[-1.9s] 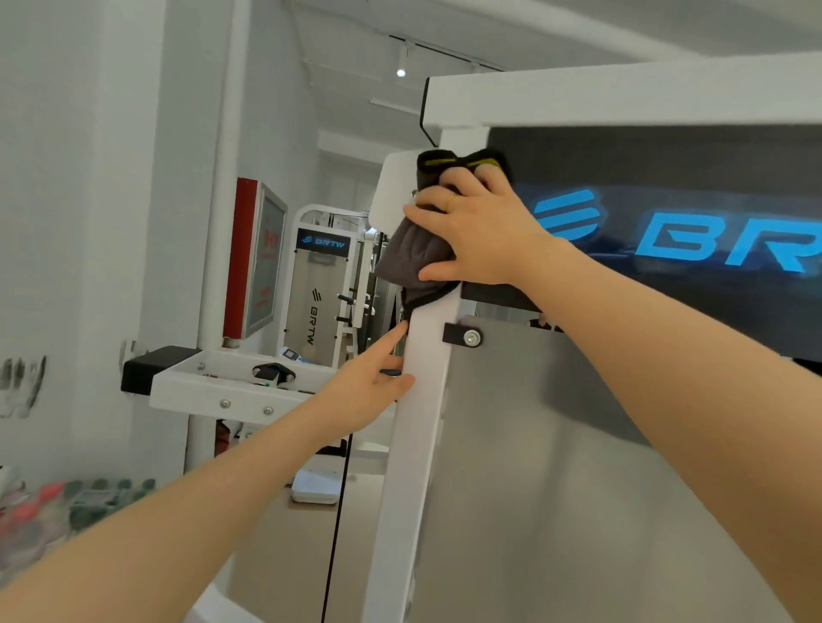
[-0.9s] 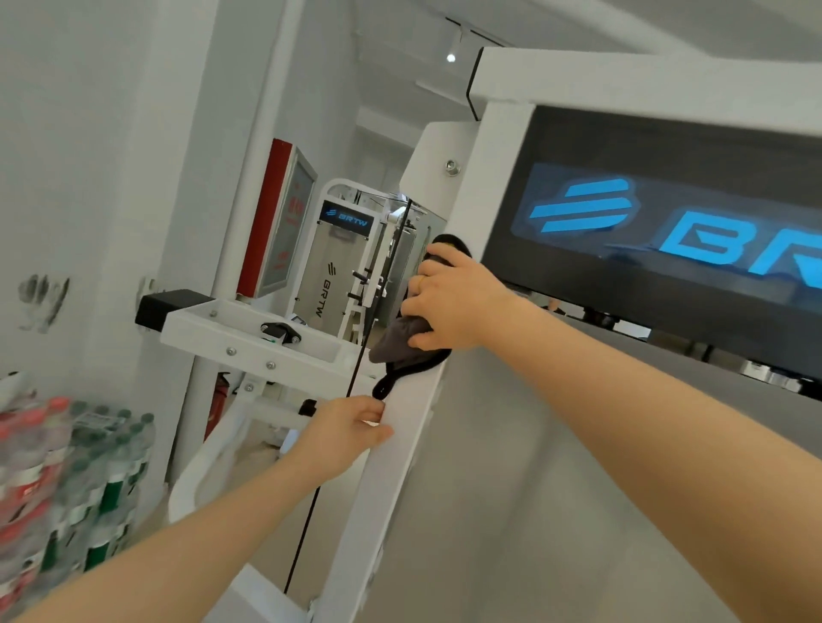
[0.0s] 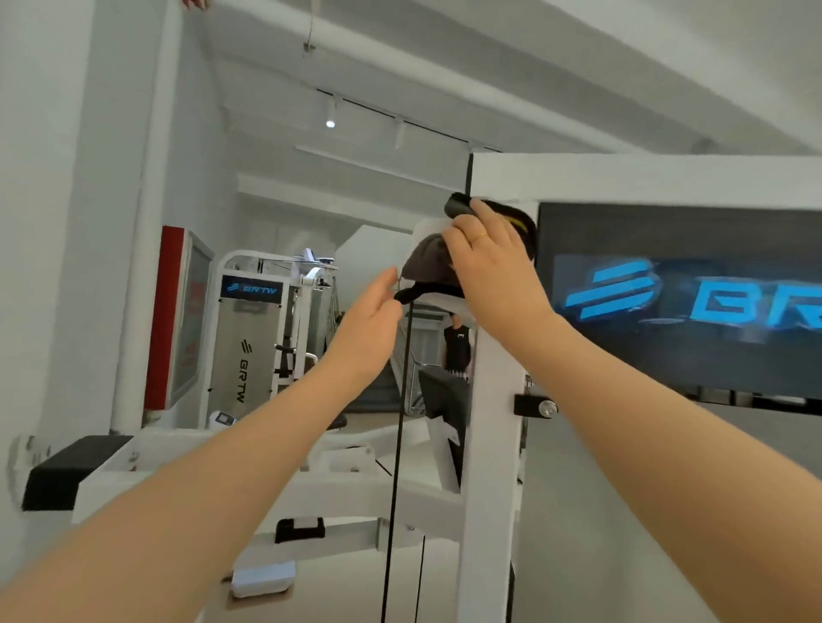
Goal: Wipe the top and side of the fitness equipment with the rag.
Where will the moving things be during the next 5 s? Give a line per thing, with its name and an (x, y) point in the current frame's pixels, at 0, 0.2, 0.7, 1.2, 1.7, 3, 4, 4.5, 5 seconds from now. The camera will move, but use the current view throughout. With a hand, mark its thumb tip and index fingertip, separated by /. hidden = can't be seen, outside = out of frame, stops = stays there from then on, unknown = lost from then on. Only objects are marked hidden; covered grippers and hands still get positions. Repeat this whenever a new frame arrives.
dark gray cleaning rag: (462, 248) (435, 247) (431, 293) (472, 316) (466, 375) outside outside outside outside
left hand: (395, 298)/(397, 258) (391, 295)/(403, 254) (401, 346)/(404, 310) (450, 395)/(472, 368) (416, 454)/(456, 447) outside outside outside outside
right hand: (460, 263)/(446, 224) (418, 259)/(410, 229) (423, 299)/(410, 287) (449, 337)/(441, 332) (448, 393)/(447, 392) outside outside outside outside

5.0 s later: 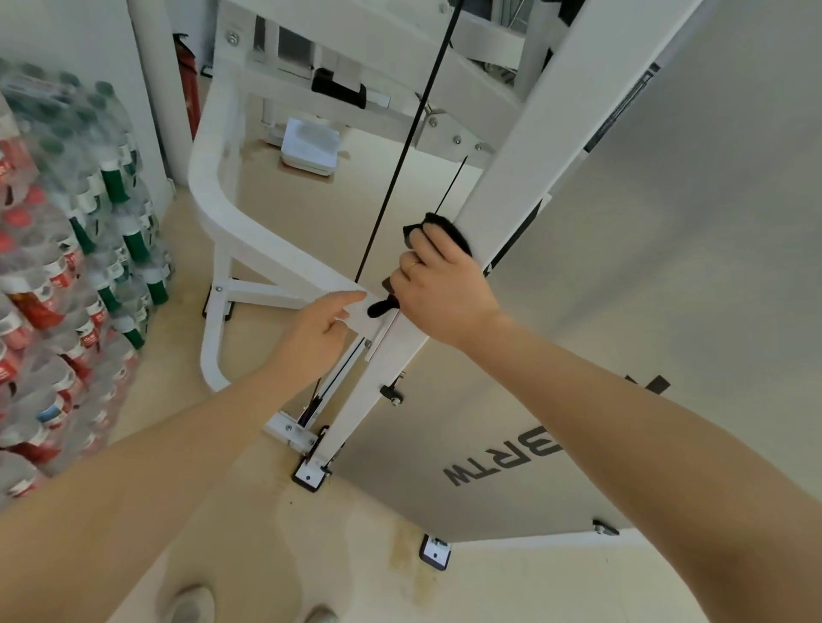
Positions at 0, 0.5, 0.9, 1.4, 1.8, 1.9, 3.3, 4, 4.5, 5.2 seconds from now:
dark gray cleaning rag: (425, 257) (416, 279) (475, 185) (420, 286) (442, 275) (435, 285) (389, 331) (346, 392) (374, 359) (407, 286)
left hand: (336, 318)/(361, 292) (333, 328)/(358, 290) (357, 312)/(387, 283) (349, 354)/(375, 328) (364, 385)/(370, 350) (366, 396)/(375, 350) (340, 409)/(360, 365) (301, 444)/(316, 411) (325, 410)/(341, 376) (351, 336)/(370, 295)
right hand: (411, 279)/(419, 280) (392, 314)/(396, 293) (437, 195)/(456, 207) (413, 314)/(391, 288) (433, 305)/(412, 296) (427, 317)/(407, 306) (385, 356)/(375, 346) (336, 413)/(329, 396) (368, 383)/(366, 371) (401, 310)/(414, 296)

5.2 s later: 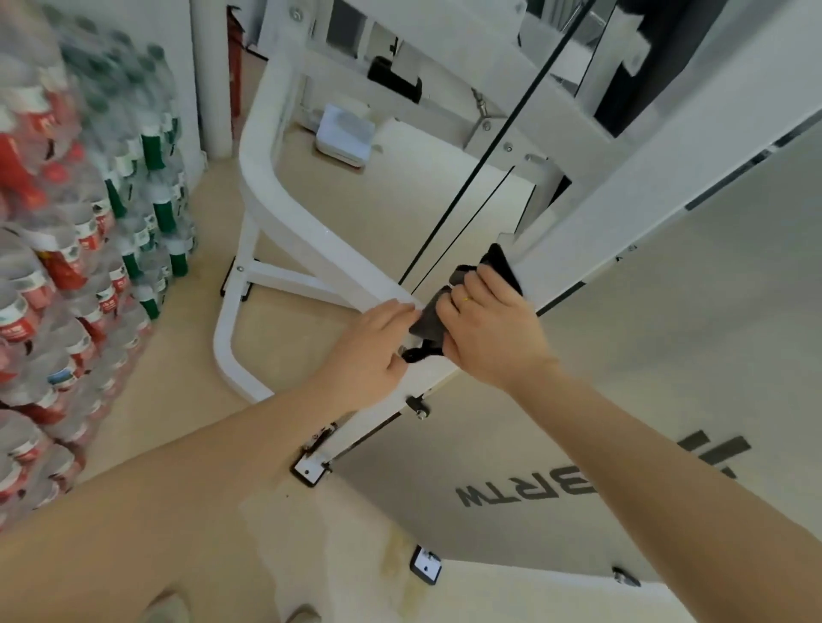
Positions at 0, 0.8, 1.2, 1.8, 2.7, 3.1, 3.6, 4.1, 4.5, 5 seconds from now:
dark gray cleaning rag: (462, 298) (439, 320) (405, 365) (361, 394) (363, 403) (351, 413) (334, 428) (327, 435) (337, 426) (340, 420)
left hand: (394, 344)/(418, 302) (363, 343)/(391, 291) (330, 394)/(351, 341) (335, 431)/(333, 398) (336, 436)/(347, 423) (311, 427)/(328, 417) (298, 426)/(309, 415) (287, 432)/(302, 417) (292, 443)/(302, 434) (312, 437)/(335, 432)
right hand: (454, 324)/(467, 310) (432, 358)/(414, 319) (397, 385)/(387, 370) (340, 416)/(347, 406) (348, 421)/(360, 413) (339, 430)/(348, 418) (323, 447)/(323, 424) (312, 449)/(317, 430) (328, 440)/(332, 419) (334, 434)/(338, 414)

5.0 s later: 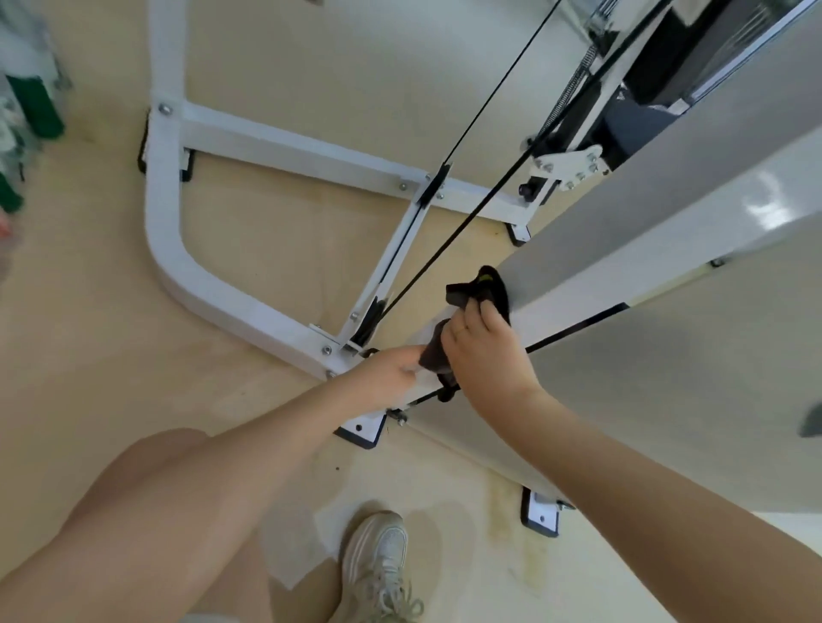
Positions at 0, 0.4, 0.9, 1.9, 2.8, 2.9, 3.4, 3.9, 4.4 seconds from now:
dark gray cleaning rag: (465, 321) (612, 221) (671, 188) (424, 358) (335, 343) (316, 342) (286, 326) (287, 334) (306, 334)
left hand: (408, 365)/(446, 351) (476, 328)/(526, 289) (453, 344)/(503, 307) (285, 361)/(317, 349) (251, 351)/(267, 335) (245, 352)/(261, 336) (229, 329)/(243, 310) (230, 306)/(260, 284) (233, 306)/(257, 286)
right hand: (459, 351)/(454, 312) (575, 251)/(610, 221) (611, 213)/(653, 187) (419, 382)/(407, 349) (338, 343)/(343, 324) (328, 336)/(332, 321) (271, 352)/(290, 319) (262, 338)/(286, 308) (295, 351)/(303, 312)

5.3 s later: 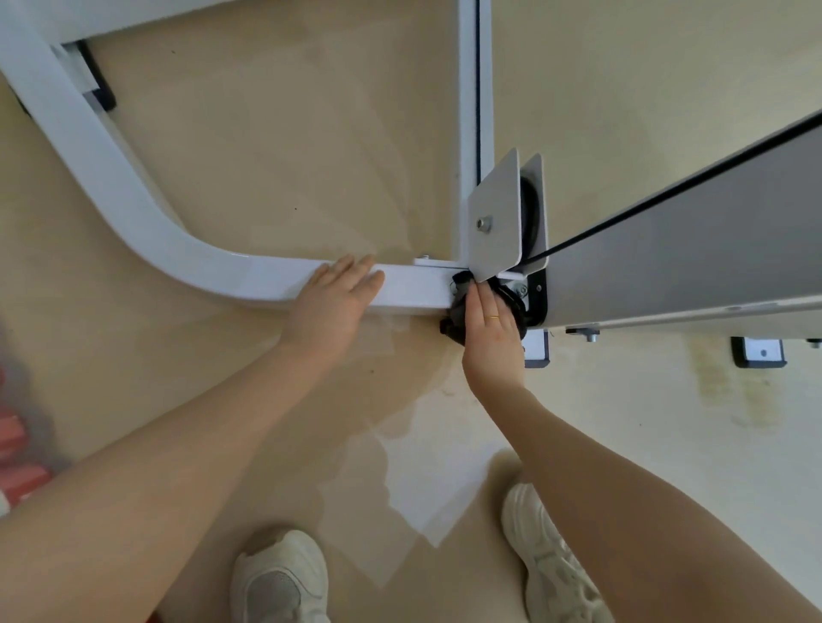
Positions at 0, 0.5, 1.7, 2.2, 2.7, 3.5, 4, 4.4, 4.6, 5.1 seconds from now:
dark gray cleaning rag: (483, 308) (413, 303) (354, 284) (245, 272) (256, 278) (157, 236) (200, 266) (86, 144) (74, 139) (50, 108)
left hand: (342, 293)/(377, 256) (343, 297)/(363, 261) (223, 290)/(224, 220) (158, 276)/(160, 216) (161, 280)/(162, 216) (56, 323)/outside (76, 309)/(27, 242) (97, 252)/(56, 205) (148, 221)/(115, 200) (155, 215)/(138, 223)
right hand: (486, 333)/(478, 283) (446, 337)/(429, 279) (327, 310)/(327, 245) (207, 306)/(212, 226) (211, 295)/(226, 227) (134, 272)/(114, 252) (181, 301)/(173, 281) (32, 156)/(30, 137) (51, 166)/(44, 151) (25, 125)/outside

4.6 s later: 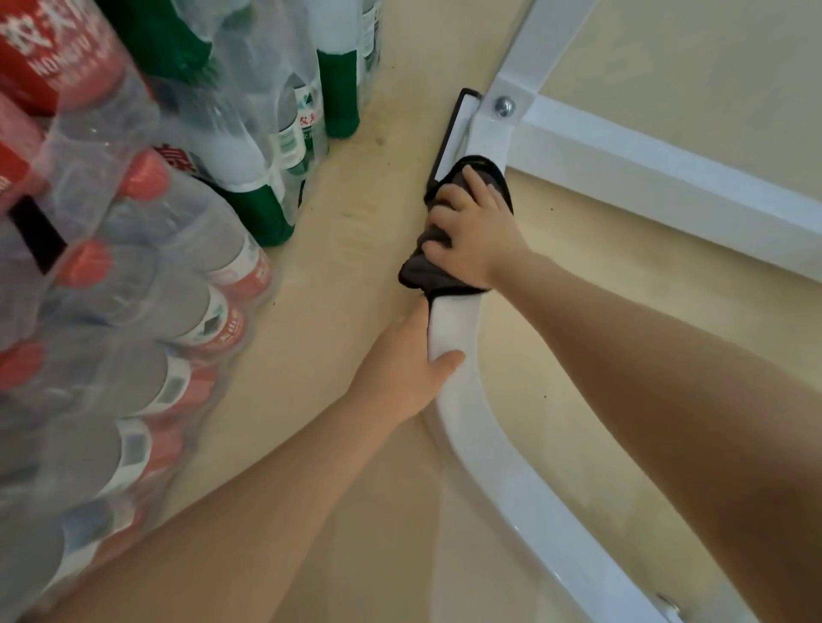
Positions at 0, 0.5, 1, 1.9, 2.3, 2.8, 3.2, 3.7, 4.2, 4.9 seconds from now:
dark gray cleaning rag: (456, 231) (461, 201) (458, 220) (448, 406) (503, 480) (493, 472) (558, 566) (619, 612) (536, 519) (496, 467)
left hand: (461, 343)/(447, 300) (467, 337)/(437, 321) (439, 370)/(438, 337) (391, 368)/(412, 349) (449, 423)/(475, 373) (450, 432)/(484, 381) (451, 443)/(482, 383) (490, 476)/(486, 393) (479, 486)/(502, 411) (435, 436)/(481, 375)
right hand: (426, 238)/(426, 219) (438, 201)/(482, 140) (431, 231)/(487, 158) (415, 424)/(484, 337) (461, 536)/(516, 443) (472, 447)/(502, 398) (551, 522)/(580, 493) (587, 618)/(615, 551) (504, 541)/(530, 466) (456, 466)/(490, 399)

